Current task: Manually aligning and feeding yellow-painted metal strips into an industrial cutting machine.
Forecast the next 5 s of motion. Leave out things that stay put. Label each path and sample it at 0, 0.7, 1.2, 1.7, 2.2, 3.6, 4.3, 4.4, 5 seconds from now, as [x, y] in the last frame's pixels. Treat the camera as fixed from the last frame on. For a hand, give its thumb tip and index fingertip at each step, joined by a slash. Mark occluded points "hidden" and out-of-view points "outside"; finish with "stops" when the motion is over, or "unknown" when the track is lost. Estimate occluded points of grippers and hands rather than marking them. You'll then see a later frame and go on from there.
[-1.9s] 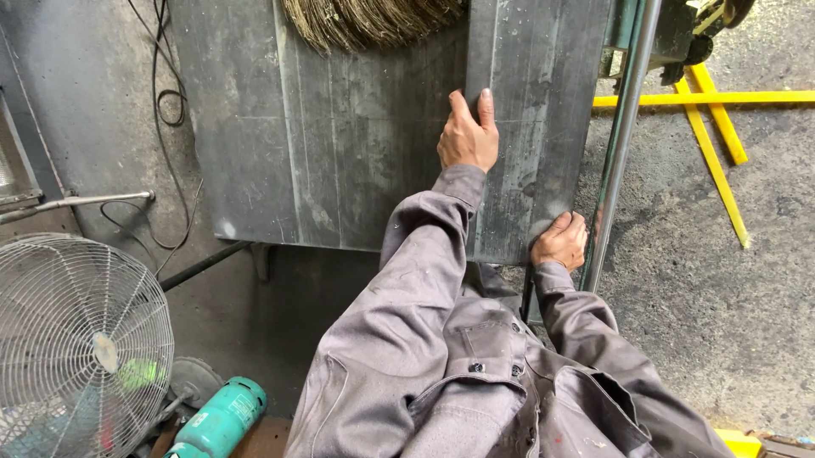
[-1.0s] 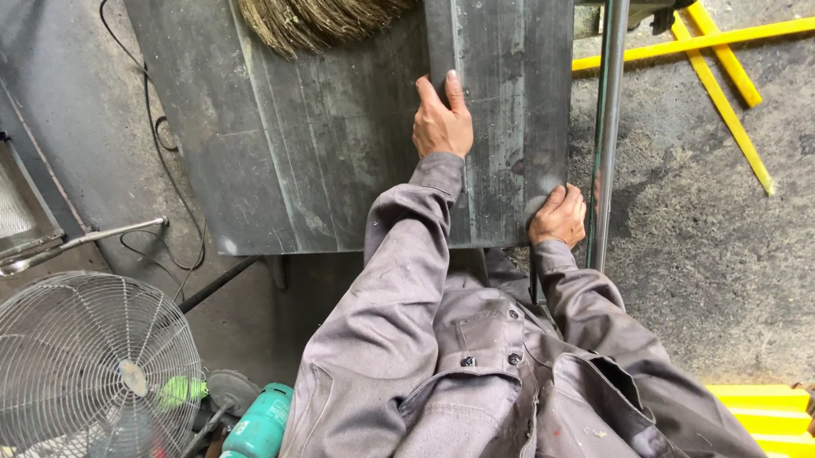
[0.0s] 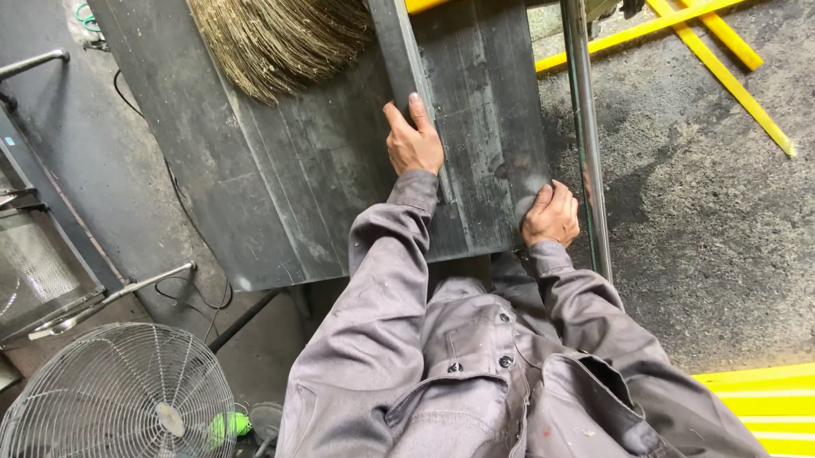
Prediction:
large yellow sheet: hidden [584, 3] [607, 8] [605, 7] [621, 69] [635, 190] outside stops
long yellow strip: [427, 5] [427, 5] [425, 10] outside [441, 47] [479, 196] [491, 256] [496, 275] [549, 452]
left hand: [413, 96]/[391, 99] [413, 98]/[398, 101] [412, 97]/[397, 99] [411, 101]/[397, 96] [419, 113]/[381, 92] [480, 167]/[467, 59] [498, 259]/[494, 172] [506, 286]/[504, 209] [533, 374]/[535, 362]
right hand: [546, 184]/[555, 180] [549, 185]/[558, 176] [464, 27]/outside [449, 75]/[483, 23] [461, 141]/[490, 96] [496, 274]/[522, 243] [539, 367]/[543, 370] [540, 375]/[539, 375] outside

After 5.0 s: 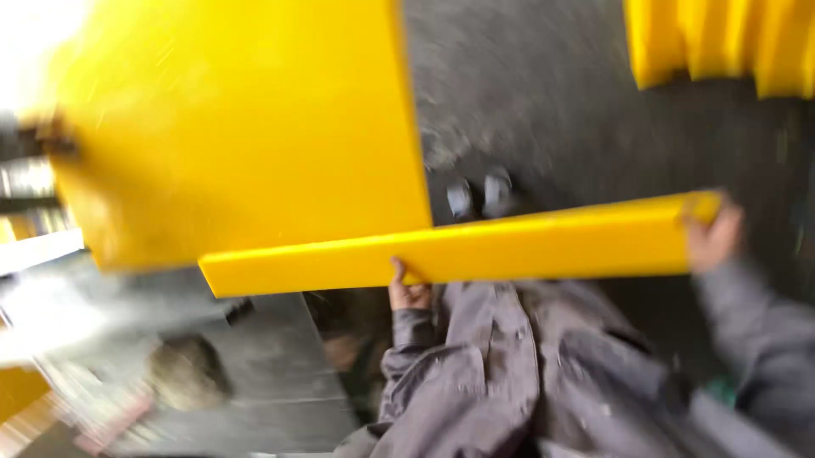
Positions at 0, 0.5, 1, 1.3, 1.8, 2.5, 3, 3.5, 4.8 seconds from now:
long yellow strip: [465, 251] [701, 148] [796, 26] [763, 8] [741, 19] hidden hidden hidden hidden
left hand: [391, 260]/[399, 249] [705, 140]/[684, 138] [781, 15]/[751, 23] [736, 22]/[717, 23] [607, 190]/[588, 192] [503, 267]/[495, 263] [420, 304]/[417, 301] [206, 352]/[221, 350] [191, 341]/[220, 317]
right hand: [678, 220]/[687, 222] outside outside/[782, 217] [785, 110]/[753, 124] [779, 130]/[776, 131] [656, 80]/[649, 78] [396, 121]/[396, 116] [262, 216]/[258, 206] [273, 226]/[263, 210]

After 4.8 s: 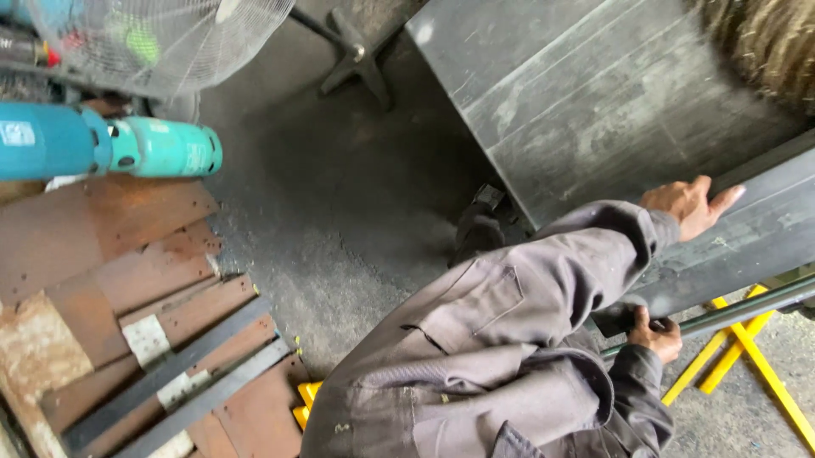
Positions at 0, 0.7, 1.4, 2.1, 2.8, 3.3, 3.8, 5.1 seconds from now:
left hand: [744, 193]/[705, 201] [746, 195]/[710, 199] [771, 191]/[727, 195] [760, 187]/[722, 184] [759, 187]/[720, 185] [760, 189]/[722, 186] [760, 189]/[722, 188] [764, 191]/[729, 187]
right hand: [641, 311]/[659, 323] [642, 310]/[659, 322] [642, 304]/[663, 317] [646, 305]/[660, 316] [649, 306]/[664, 317] [651, 305]/[665, 320] [652, 307]/[667, 319] [659, 308]/[673, 321]

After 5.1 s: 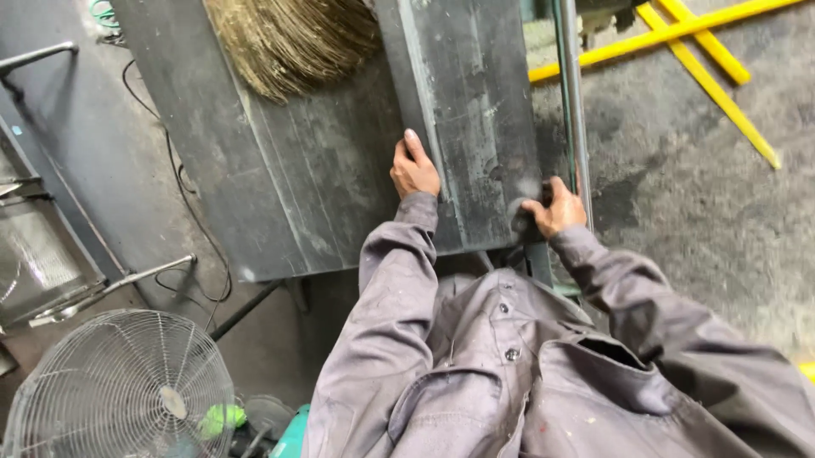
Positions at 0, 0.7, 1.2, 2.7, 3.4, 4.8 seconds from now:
large yellow sheet: hidden hidden outside [580, 72] [595, 127] [621, 189]
long yellow strip: hidden hidden outside [448, 77] [459, 130] [472, 178]
left hand: [410, 128]/[413, 134] [406, 134]/[407, 133] [403, 141]/[399, 137] [448, 111]/[440, 28] [463, 141]/[465, 38] [465, 162]/[466, 70]
right hand: [522, 200]/[546, 187] [517, 205]/[543, 191] [518, 205]/[541, 194] [503, 67]/[537, 25] [513, 134]/[539, 95] [529, 257]/[550, 231]

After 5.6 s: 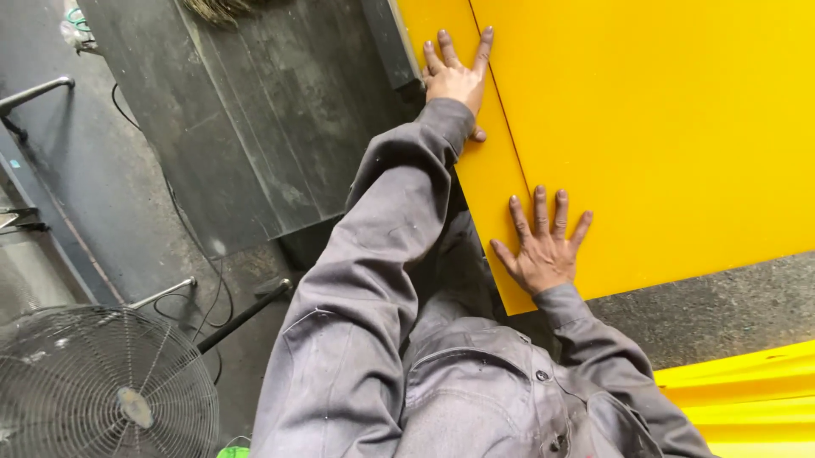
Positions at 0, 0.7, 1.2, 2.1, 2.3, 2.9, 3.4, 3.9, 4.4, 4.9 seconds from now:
large yellow sheet: [662, 137] outside outside outside outside outside outside outside hidden hidden
long yellow strip: [478, 153] [486, 225] [478, 358] outside [674, 455] outside outside outside hidden hidden
left hand: [480, 141]/[483, 31] [478, 219]/[449, 192] [588, 392]/[579, 368] outside outside [747, 386]/[730, 373] [588, 451]/[579, 436] [470, 415]/[464, 406] [405, 320]/[411, 314] [402, 174]/[396, 164]
right hand: [496, 245]/[513, 204] [588, 429]/[578, 428] outside outside outside outside outside outside [673, 388]/[673, 373] [687, 181]/[692, 177]

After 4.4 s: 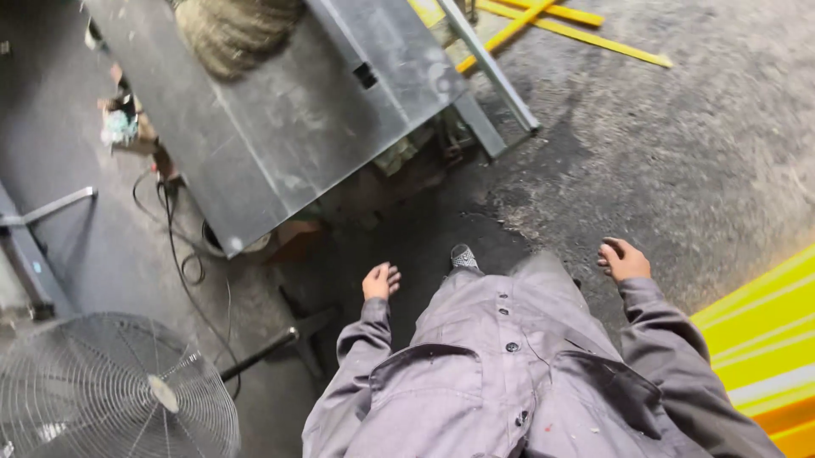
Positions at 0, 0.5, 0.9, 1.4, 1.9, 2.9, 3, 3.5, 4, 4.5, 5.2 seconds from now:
left hand: [386, 264]/[391, 263] [354, 118]/[350, 119] [329, 14]/[323, 36] outside/[327, 25] stops
right hand: [606, 246]/[605, 239] [552, 92]/[558, 93] [504, 73]/[509, 88] [508, 56]/[512, 76] stops

